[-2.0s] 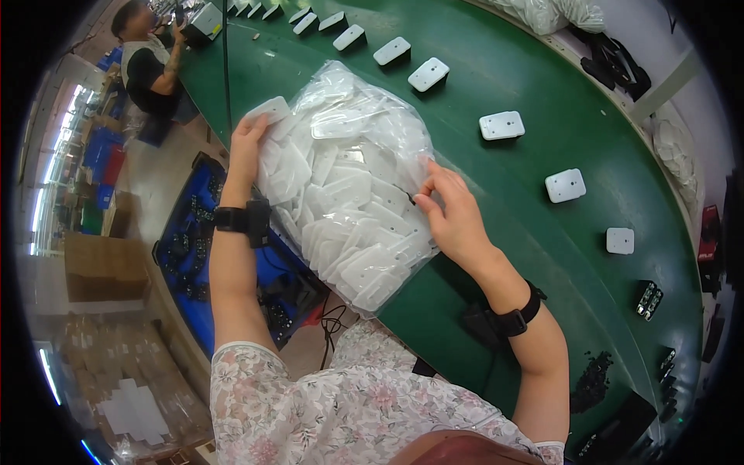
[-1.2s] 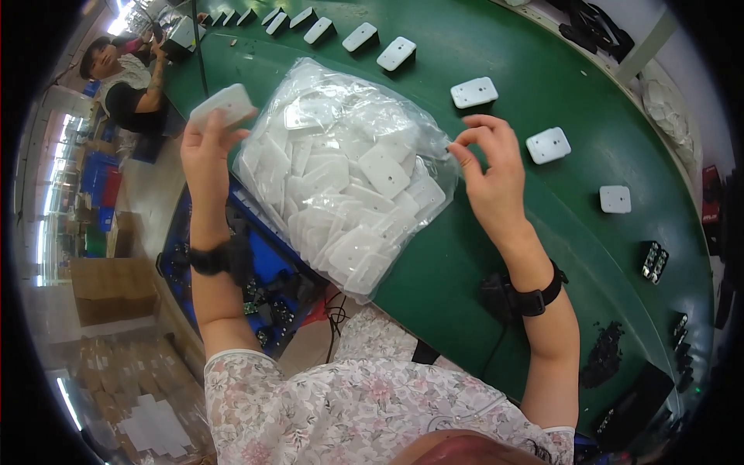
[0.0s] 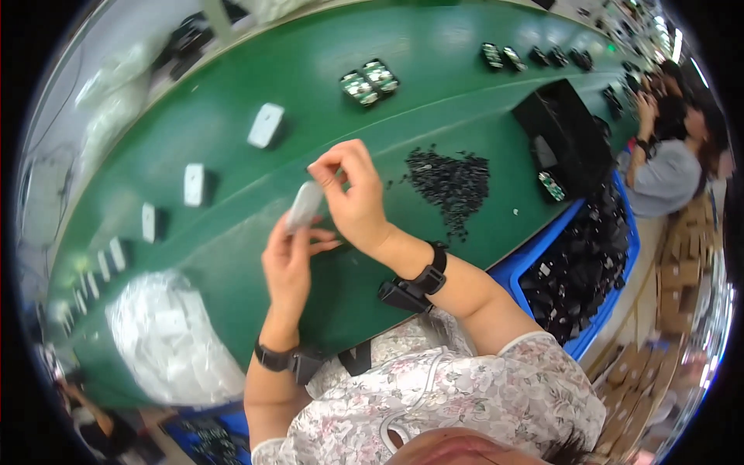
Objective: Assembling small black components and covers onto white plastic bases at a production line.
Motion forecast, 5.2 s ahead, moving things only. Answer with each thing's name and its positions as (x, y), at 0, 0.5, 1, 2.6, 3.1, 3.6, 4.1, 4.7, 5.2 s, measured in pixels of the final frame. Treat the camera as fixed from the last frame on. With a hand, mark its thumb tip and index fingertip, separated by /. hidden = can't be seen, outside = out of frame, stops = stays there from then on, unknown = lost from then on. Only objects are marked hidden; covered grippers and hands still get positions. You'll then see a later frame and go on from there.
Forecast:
white plastic cover plate: (303, 207) (280, 205) (279, 198) (294, 207) (307, 206) (267, 227) stops
black housing with green circuit board: (358, 88) (358, 88) (358, 88) (358, 88) (358, 88) (340, 101) (297, 158) (289, 219) (349, 176)
small black plastic component: (308, 170) hidden hidden (296, 210) (300, 209) (271, 222) stops
left hand: (304, 226)/(299, 198) (280, 223)/(281, 216) (276, 223)/(280, 215) (292, 214)/(298, 210) (290, 211)/(294, 204) (266, 207)/(267, 199) (276, 207)/(257, 176) (284, 218)/(285, 184) (339, 218)/(316, 181)
right hand: (317, 164)/(325, 163) (289, 212)/(298, 215) (290, 217)/(296, 217) (309, 199)/(316, 182) (307, 210)/(320, 199) (348, 83)/(320, 79) (314, 183)/(334, 146) (313, 213)/(298, 205) (360, 166)/(353, 145)

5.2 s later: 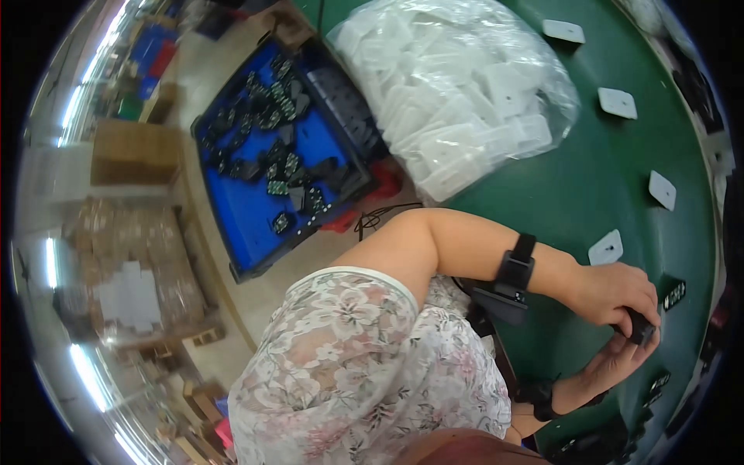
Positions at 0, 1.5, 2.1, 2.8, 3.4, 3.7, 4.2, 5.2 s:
white plastic cover plate: (606, 248) (606, 248) (606, 248) (606, 248) (606, 248) (616, 263) (632, 225) (645, 173)
black housing with green circuit board: (638, 327) (645, 279) (623, 312) (627, 302) (629, 256) (625, 260) (619, 258) (643, 175)
left hand: (625, 336)/(653, 324) (634, 288)/(659, 270) (637, 291)/(642, 289) (592, 233)/(588, 203) (594, 221)/(626, 217) (593, 224)/(627, 237) (586, 229)/(617, 245) (641, 163)/(622, 157)
right hand: (639, 329)/(647, 313) (647, 280)/(653, 268) (636, 321)/(653, 260) (635, 313)/(637, 291) (622, 267)/(638, 253) (615, 272)/(629, 258) (604, 269)/(619, 255) (611, 328)/(617, 332)

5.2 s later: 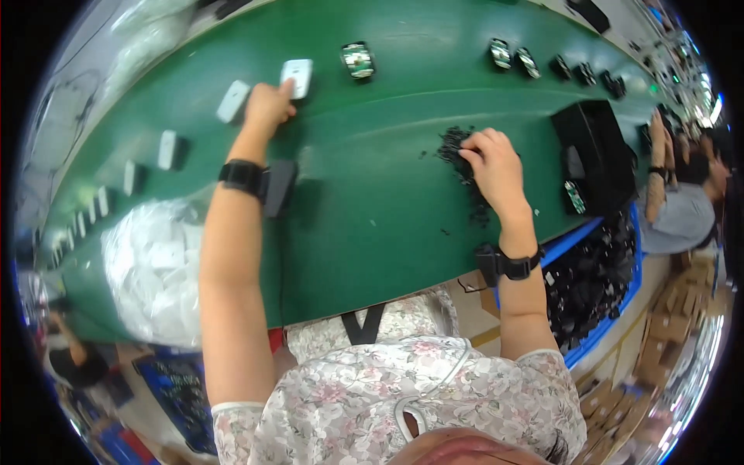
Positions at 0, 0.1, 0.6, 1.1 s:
left hand: (288, 80)/(282, 101) (294, 87)/(273, 96) (194, 252)/(191, 237) (167, 244)/(163, 230)
right hand: (460, 152)/(468, 144) (465, 145)/(471, 144) (481, 128)/(483, 123) (479, 123)/(480, 120)

